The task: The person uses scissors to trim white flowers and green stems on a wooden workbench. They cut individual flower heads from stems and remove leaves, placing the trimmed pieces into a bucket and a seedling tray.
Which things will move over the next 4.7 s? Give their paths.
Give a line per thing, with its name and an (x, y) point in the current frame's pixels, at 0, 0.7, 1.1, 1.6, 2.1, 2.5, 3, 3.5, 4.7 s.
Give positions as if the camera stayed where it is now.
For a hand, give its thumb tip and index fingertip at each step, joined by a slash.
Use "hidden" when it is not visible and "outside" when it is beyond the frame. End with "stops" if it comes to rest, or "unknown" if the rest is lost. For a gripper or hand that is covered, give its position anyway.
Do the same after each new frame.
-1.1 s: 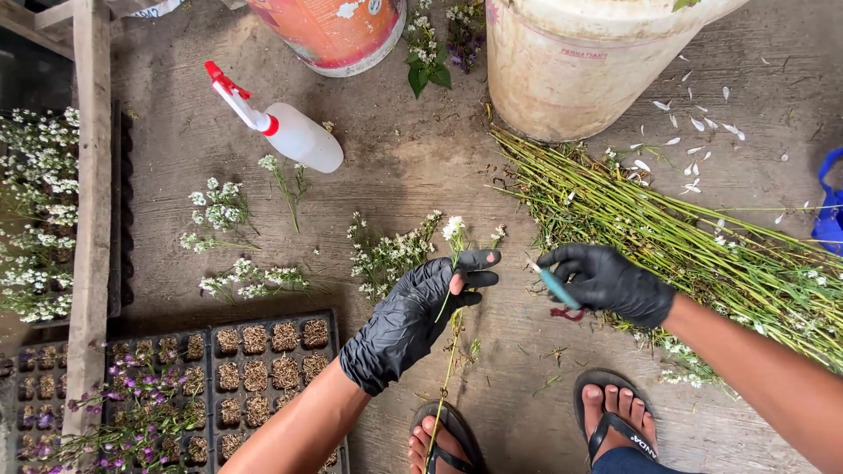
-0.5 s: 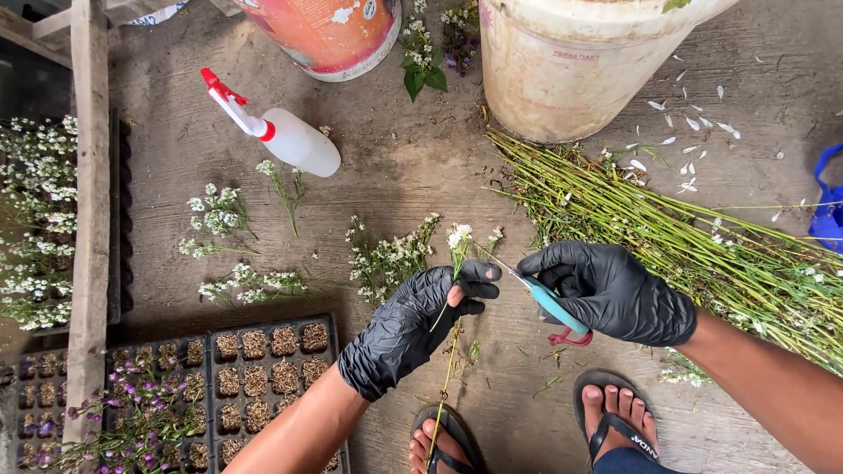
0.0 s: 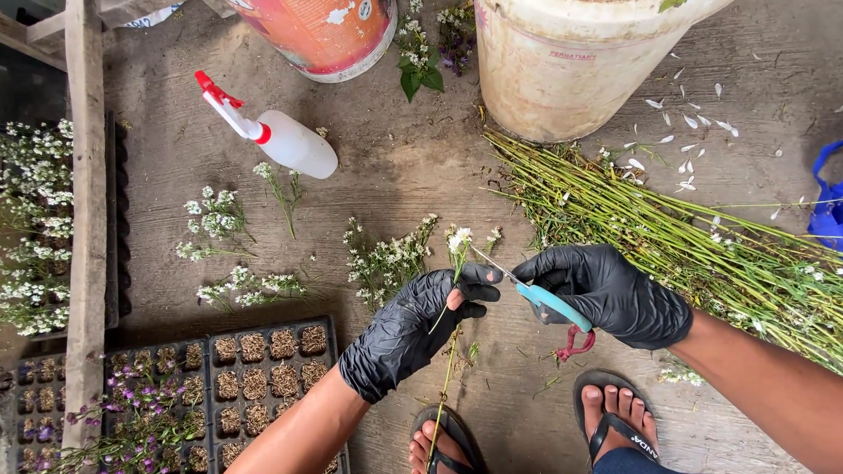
teal-handled scissors: (543, 298) (540, 298) (540, 298) (544, 298) (544, 297) (549, 285) (548, 315) (546, 319) (547, 323)
short white flower sprig: (458, 250) (458, 250) (457, 250) (462, 250) (461, 250) (466, 248) (421, 236) hidden hidden
left hand: (455, 286)/(486, 274) (453, 287)/(485, 276) (459, 284)/(483, 276) (467, 287)/(479, 303) (469, 290)/(480, 305) (469, 279)/(472, 300) (419, 261)/(417, 271) (351, 307)/(352, 285) (460, 370)/(458, 368)
right hand: (537, 314)/(520, 275) (535, 311)/(511, 278) (537, 312)/(513, 278) (542, 310)/(520, 278) (541, 312)/(521, 279) (542, 298)/(528, 267) (542, 327)/(539, 305) stops

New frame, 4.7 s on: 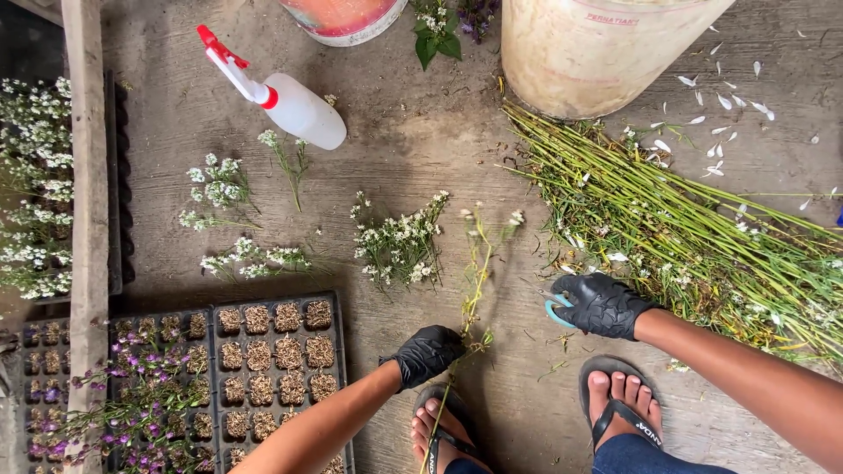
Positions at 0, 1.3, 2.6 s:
left hand: (466, 350)/(464, 348) (456, 333)/(454, 343) (448, 342)/(441, 346)
right hand: (554, 312)/(552, 290) (551, 307)/(555, 293) (550, 315)/(557, 308)

